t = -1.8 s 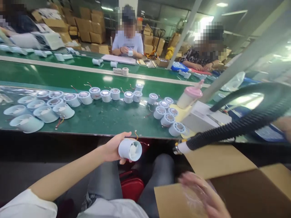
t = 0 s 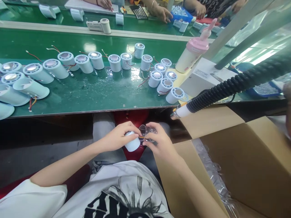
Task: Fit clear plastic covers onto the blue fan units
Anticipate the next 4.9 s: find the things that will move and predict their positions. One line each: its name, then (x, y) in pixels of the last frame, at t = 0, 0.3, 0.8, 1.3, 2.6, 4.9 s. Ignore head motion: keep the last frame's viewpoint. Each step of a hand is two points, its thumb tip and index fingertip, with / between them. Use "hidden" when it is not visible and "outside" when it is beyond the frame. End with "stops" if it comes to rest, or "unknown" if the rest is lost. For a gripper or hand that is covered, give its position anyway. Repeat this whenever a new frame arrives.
light blue fan unit: (132, 142) (134, 139) (142, 139) (141, 138) (141, 143) (122, 41)
clear plastic cover: (148, 133) (148, 137) (148, 141) (145, 140) (145, 144) (123, 42)
left hand: (139, 135)/(141, 136) (139, 141)/(142, 134) (141, 154)/(148, 132) (141, 151)/(146, 127) (135, 160)/(147, 131) (128, 45)/(127, 41)
right hand: (144, 141)/(144, 141) (144, 142)/(144, 144) (151, 137)/(155, 144) (150, 152)/(148, 137) (153, 140)/(149, 137) unknown

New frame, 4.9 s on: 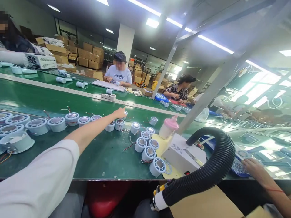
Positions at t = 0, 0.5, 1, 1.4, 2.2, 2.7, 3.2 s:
light blue fan unit: (124, 113) (130, 119) stops
light blue fan unit: (120, 124) (122, 125) (109, 193) outside outside outside outside
clear plastic cover: (124, 114) (130, 120) stops
left hand: (128, 115)/(127, 112) (128, 125)/(127, 124) (121, 170)/(120, 184) outside outside outside outside

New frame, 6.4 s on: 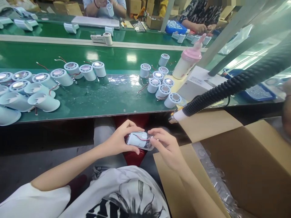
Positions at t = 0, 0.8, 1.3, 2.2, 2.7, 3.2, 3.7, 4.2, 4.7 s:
light blue fan unit: (138, 139) (140, 145) (142, 146) (142, 149) (141, 146) (144, 146) (165, 130) (162, 130) (157, 143)
clear plastic cover: (145, 141) (145, 146) (146, 148) (146, 150) (145, 148) (147, 147) (165, 132) (161, 131) (156, 145)
left hand: (141, 154)/(144, 132) (138, 161)/(147, 132) (136, 164)/(148, 134) (135, 166)/(148, 138) (138, 160)/(145, 136) (138, 162)/(147, 132) (157, 137)/(169, 116) (153, 137)/(163, 121) (145, 151)/(163, 134)
right hand: (151, 138)/(149, 146) (149, 157)/(150, 140) (151, 155)/(150, 140) (154, 136)/(146, 146) (152, 162)/(151, 133) (152, 158)/(149, 138) (168, 142)/(169, 131) (166, 138)/(162, 126) (157, 157)/(161, 139)

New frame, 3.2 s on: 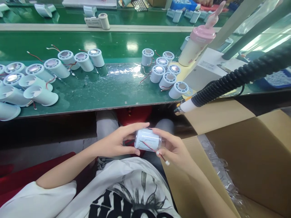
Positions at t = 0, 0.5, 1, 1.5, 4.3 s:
light blue fan unit: (147, 140) (166, 123) (163, 122) (158, 137) (176, 39)
light blue fan unit: (157, 73) (157, 73) (157, 73) (157, 73) (138, 93)
clear plastic cover: (150, 140) (168, 124) (165, 124) (159, 138) (176, 39)
left hand: (141, 155)/(150, 125) (160, 129)/(174, 107) (157, 129)/(167, 113) (148, 144)/(167, 127) (142, 94)/(137, 84)
right hand: (156, 151)/(152, 131) (172, 134)/(173, 123) (170, 130)/(166, 118) (161, 150)/(166, 131) unknown

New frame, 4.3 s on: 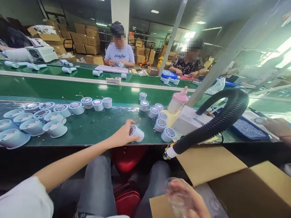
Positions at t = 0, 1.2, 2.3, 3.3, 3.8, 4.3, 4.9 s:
light blue fan unit: (137, 133) (144, 175) (165, 158) (151, 190) (150, 191) (150, 193) (149, 190)
clear plastic cover: hidden (149, 177) (170, 165) (154, 192) (153, 193) (153, 195) (152, 192)
left hand: (140, 136)/(137, 126) (143, 191)/(149, 167) (165, 158)/(166, 149) (140, 215)/(157, 176) (138, 217)/(156, 177) outside/(156, 179) (140, 212)/(154, 178)

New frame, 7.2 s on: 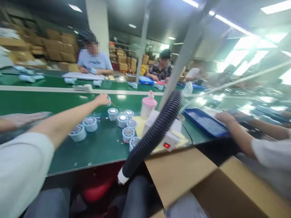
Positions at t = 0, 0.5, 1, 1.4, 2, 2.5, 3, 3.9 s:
light blue fan unit: (113, 113) (113, 115) (88, 189) outside outside outside outside (17, 186)

